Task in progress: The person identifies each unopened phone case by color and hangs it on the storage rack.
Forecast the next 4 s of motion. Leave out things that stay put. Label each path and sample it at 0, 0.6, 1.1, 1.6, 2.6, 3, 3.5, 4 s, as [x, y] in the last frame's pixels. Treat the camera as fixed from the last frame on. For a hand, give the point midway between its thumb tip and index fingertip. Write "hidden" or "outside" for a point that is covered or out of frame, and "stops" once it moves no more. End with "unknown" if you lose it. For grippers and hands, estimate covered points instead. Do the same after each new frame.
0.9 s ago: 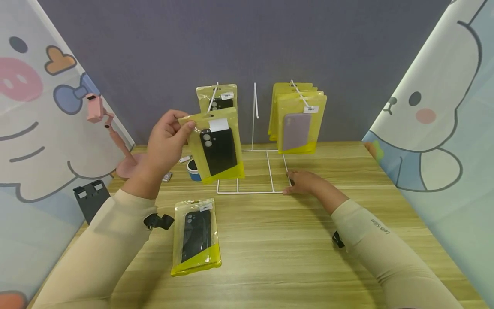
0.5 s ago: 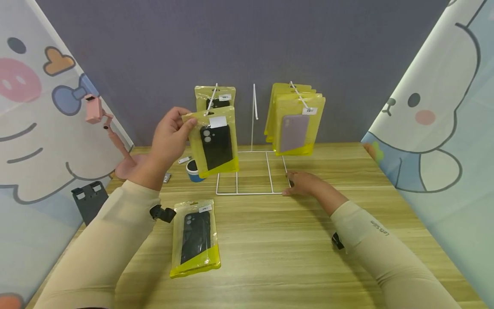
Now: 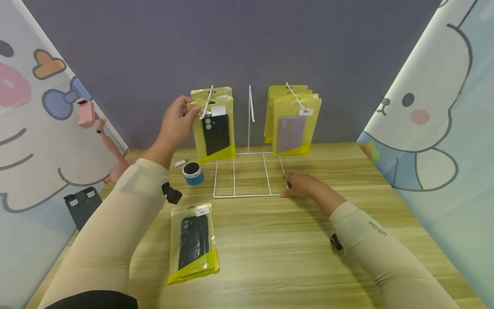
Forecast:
black phone case in yellow packet: [215, 130] [212, 122] stops
black phone case in yellow packet: [193, 243] [193, 243] [193, 243] [193, 243] [207, 193] [201, 160] [207, 147] hidden
left hand: [195, 103] [191, 97] [179, 148] [179, 210] [189, 171] [179, 135] [187, 120] unknown

